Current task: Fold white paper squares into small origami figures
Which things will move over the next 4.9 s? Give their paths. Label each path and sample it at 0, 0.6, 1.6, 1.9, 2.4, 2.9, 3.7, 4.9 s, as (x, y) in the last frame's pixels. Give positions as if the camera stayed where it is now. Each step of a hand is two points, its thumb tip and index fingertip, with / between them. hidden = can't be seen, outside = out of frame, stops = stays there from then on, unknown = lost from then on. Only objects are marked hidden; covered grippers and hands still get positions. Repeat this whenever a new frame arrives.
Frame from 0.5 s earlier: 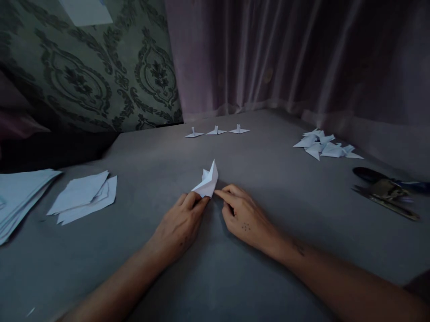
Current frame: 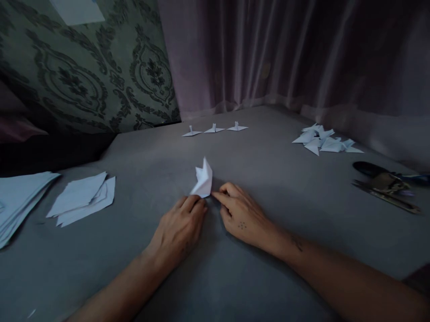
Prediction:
partly folded white origami figure: (204, 182) (208, 182) (203, 193) (193, 180) (159, 175) (150, 173) (164, 181) (195, 176)
left hand: (204, 211)/(207, 204) (206, 202)/(209, 194) (185, 187)/(190, 185) (175, 179)/(178, 180) (156, 174)/(158, 173) (152, 179)/(156, 175) (156, 174)/(158, 170) (162, 168)/(166, 177)
right hand: (226, 206)/(210, 198) (218, 189)/(210, 188) (190, 159)/(205, 173) (194, 144)/(190, 148) (168, 169)/(157, 167) (164, 172)/(151, 175) (174, 162)/(161, 166) (192, 152)/(196, 159)

